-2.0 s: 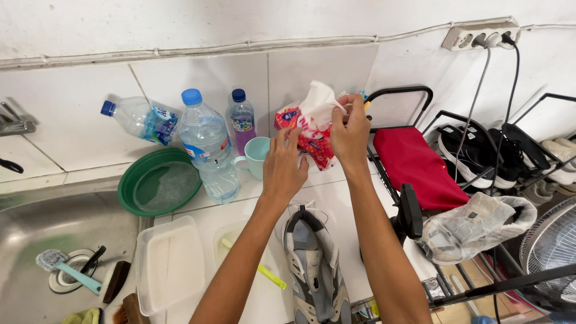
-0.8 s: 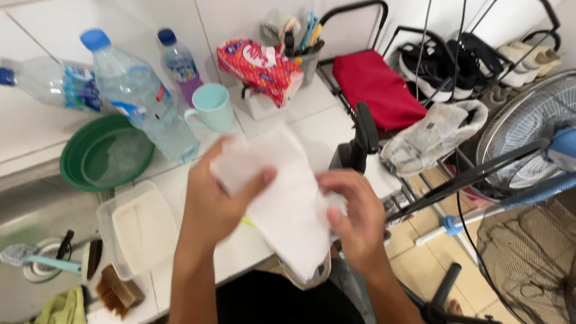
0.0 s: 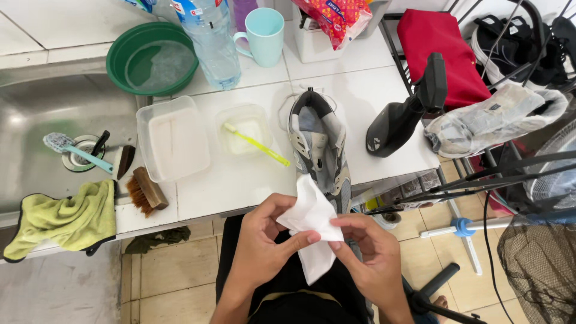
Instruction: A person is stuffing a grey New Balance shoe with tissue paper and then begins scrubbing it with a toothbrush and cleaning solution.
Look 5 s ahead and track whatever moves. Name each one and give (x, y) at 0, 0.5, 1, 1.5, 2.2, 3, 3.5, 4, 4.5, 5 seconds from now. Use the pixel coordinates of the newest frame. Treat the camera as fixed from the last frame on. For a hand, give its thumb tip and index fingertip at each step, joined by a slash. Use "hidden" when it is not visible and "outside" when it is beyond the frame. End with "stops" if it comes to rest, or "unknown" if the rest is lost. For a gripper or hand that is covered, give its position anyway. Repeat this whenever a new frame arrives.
white tissue sheet: (311, 225) (310, 228) (306, 220) (310, 221) (330, 228) (390, 262) (423, 268) (381, 279) (392, 240) (358, 201)
grey New Balance sneaker: (320, 148) (320, 148) (320, 148) (320, 148) (320, 148) (320, 148) (320, 164) (323, 158) stops
left hand: (319, 234)/(304, 212) (326, 232)/(303, 209) (318, 232)/(308, 213) (300, 222)/(295, 217) (311, 227)/(304, 200) (322, 168)/(323, 151) (336, 178)/(334, 156) (339, 151)/(332, 111) (355, 226)/(344, 190) (337, 215)/(331, 195)
right hand: (333, 239)/(332, 223) (337, 235)/(329, 220) (320, 247)/(321, 230) (357, 221)/(355, 219) (354, 219)/(373, 201) (414, 266)/(426, 252) (436, 283)/(452, 278) (404, 289)/(423, 285) (409, 270)/(418, 226) (387, 195)/(402, 170)

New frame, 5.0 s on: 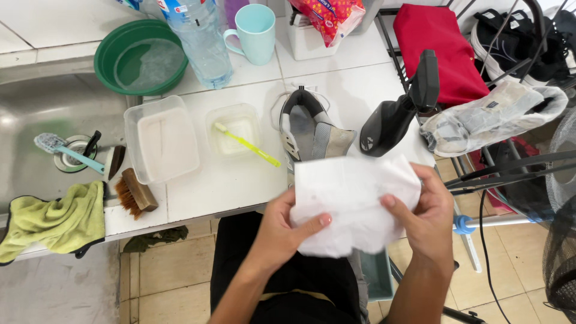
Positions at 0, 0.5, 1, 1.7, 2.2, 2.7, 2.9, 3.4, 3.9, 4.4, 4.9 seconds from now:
white tissue sheet: (353, 203) (328, 158) (334, 149) (334, 147) (340, 163) (352, 184) (345, 184) (336, 178) (337, 171) (328, 169) (331, 170)
grey New Balance sneaker: (313, 135) (313, 135) (313, 135) (313, 135) (320, 162) (314, 163) (314, 162) (309, 160) (312, 161) (322, 155) (313, 157)
left hand: (330, 219)/(324, 197) (299, 139)/(299, 135) (307, 130)/(303, 131) (303, 123)/(280, 93) (349, 135)/(348, 122) (349, 179)/(342, 164) (340, 180)/(335, 164) (330, 170)/(322, 159) (330, 167)/(320, 158) (333, 168)/(327, 161) (332, 176)/(325, 164)
right hand: (383, 197)/(398, 171) (364, 147)/(376, 132) (366, 138)/(376, 128) (363, 137)/(385, 122) (370, 143)/(391, 129) (373, 169)/(372, 143) (367, 171)/(368, 155) (396, 163)/(380, 138) (354, 177)/(358, 172) (343, 168)/(350, 163) (365, 168)/(373, 142)

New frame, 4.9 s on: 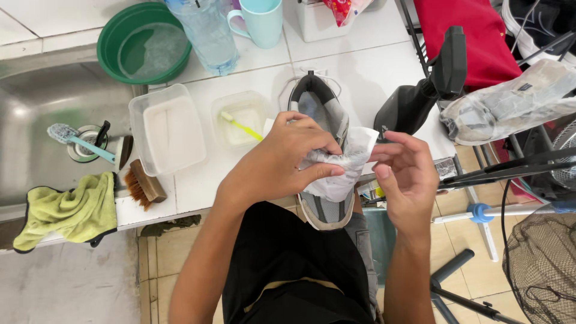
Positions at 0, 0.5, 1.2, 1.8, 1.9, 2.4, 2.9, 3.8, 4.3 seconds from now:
white tissue sheet: (342, 167) (348, 170) (348, 150) (360, 229) (346, 237) (333, 232) (332, 240) (336, 242) (337, 240)
left hand: (343, 174)/(335, 161) (366, 160)/(364, 135) (334, 179)/(329, 146) (344, 251)/(345, 229) (336, 275)/(337, 258) (331, 290)/(336, 272) (309, 217)/(310, 219) (333, 217)/(334, 209) (326, 227)/(325, 218)
right hand: (378, 165)/(387, 136) (360, 168)/(371, 143) (380, 169)/(386, 149) (369, 244)/(378, 240) (362, 268)/(366, 260) (366, 269)/(351, 272) (348, 238)/(346, 232) (340, 207)/(339, 199) (344, 225)/(345, 222)

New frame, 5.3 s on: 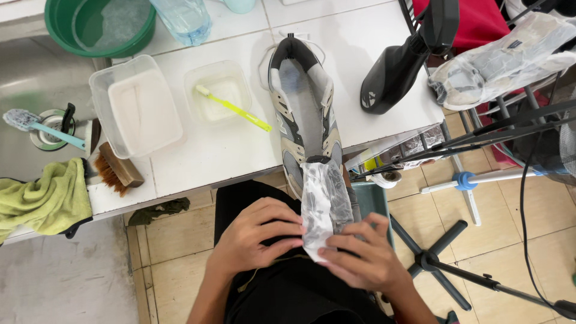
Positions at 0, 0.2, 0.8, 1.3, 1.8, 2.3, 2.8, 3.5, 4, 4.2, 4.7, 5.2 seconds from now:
white tissue sheet: (324, 207) (324, 202) (325, 191) (322, 193) (321, 200) (321, 200) (321, 200) (321, 200) (321, 200) (321, 200) (321, 201) (324, 203)
yellow-green toothbrush: (233, 108) (233, 108) (233, 108) (233, 108) (235, 105) (252, 97) (372, 201) (335, 124) (273, 114) (375, 173) (362, 182) (362, 185)
left hand: (304, 242)/(303, 231) (312, 249)/(312, 236) (319, 230)/(321, 222) (320, 230)/(319, 217) (288, 208)/(284, 193) (275, 200)/(275, 193) (292, 191)/(292, 189) (275, 188)/(277, 188) (267, 195)/(270, 193) (273, 187)/(280, 182) (301, 188)/(301, 178) (310, 191)/(309, 181)
right hand: (320, 257)/(324, 252) (331, 238)/(333, 238) (319, 237)/(323, 230) (322, 229)/(327, 224) (253, 134)/(246, 112) (262, 100)/(257, 89) (375, 206)/(374, 197) (349, 137)/(350, 115) (283, 120)/(281, 115) (389, 186)/(382, 176) (375, 191)/(374, 188) (379, 195)/(377, 190)

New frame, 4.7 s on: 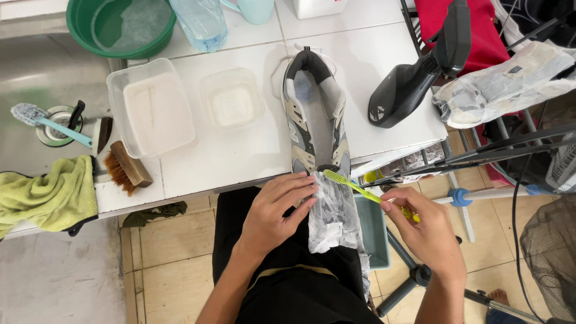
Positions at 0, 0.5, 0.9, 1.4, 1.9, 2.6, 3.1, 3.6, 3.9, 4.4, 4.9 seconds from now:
yellow-green toothbrush: (369, 195) (374, 197) (374, 203) (396, 208) (399, 207) (386, 201) (378, 184) (262, 125) (373, 218) (378, 233) (399, 232)
left hand: (314, 198)/(315, 189) (324, 202)/(323, 192) (318, 187)/(320, 174) (324, 172)/(322, 169) (312, 168)/(308, 164) (311, 182)/(316, 173) (319, 188)/(323, 177) (308, 248)/(297, 227) (321, 256)/(306, 249) (324, 250)/(316, 248) (329, 252)/(314, 241)
right hand: (385, 205)/(383, 202) (389, 208)/(387, 204) (387, 214)/(384, 206) (404, 218)/(400, 215) (406, 215)/(402, 211) (397, 208)/(394, 207) (388, 195)/(386, 187) (290, 130)/(282, 127) (388, 221)/(385, 217) (390, 230)/(390, 227) (412, 231)/(411, 226)

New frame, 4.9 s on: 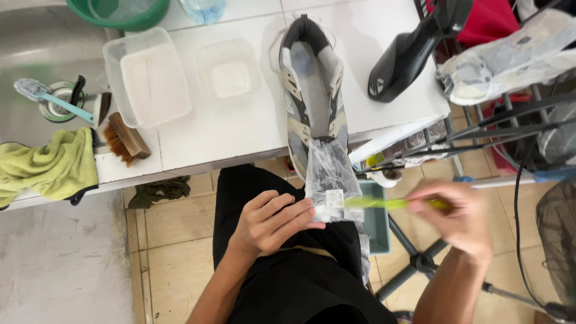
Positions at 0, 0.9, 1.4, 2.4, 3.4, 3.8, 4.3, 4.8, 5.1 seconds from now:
white tissue sheet: (331, 182) (337, 124) (333, 105) (328, 98) stops
yellow-green toothbrush: (396, 204) (396, 111) (415, 110) (254, 89) (381, 150) (377, 154) (375, 157) (363, 152) (359, 149)
left hand: (325, 222)/(311, 211) (327, 120)/(307, 108) (324, 84)/(311, 79) (169, 110)/(198, 94) (315, 157)/(316, 144) (314, 163)/(316, 151) (314, 166)/(318, 148) (310, 156)/(314, 142) (301, 136)/(302, 119)
right hand: (411, 206)/(409, 200) (418, 115)/(417, 114) (432, 114)/(436, 103) (276, 96)/(269, 95) (388, 150)/(387, 147) (382, 153)/(384, 150) (385, 153)/(386, 154) (374, 150)/(375, 153) (368, 150)/(371, 152)

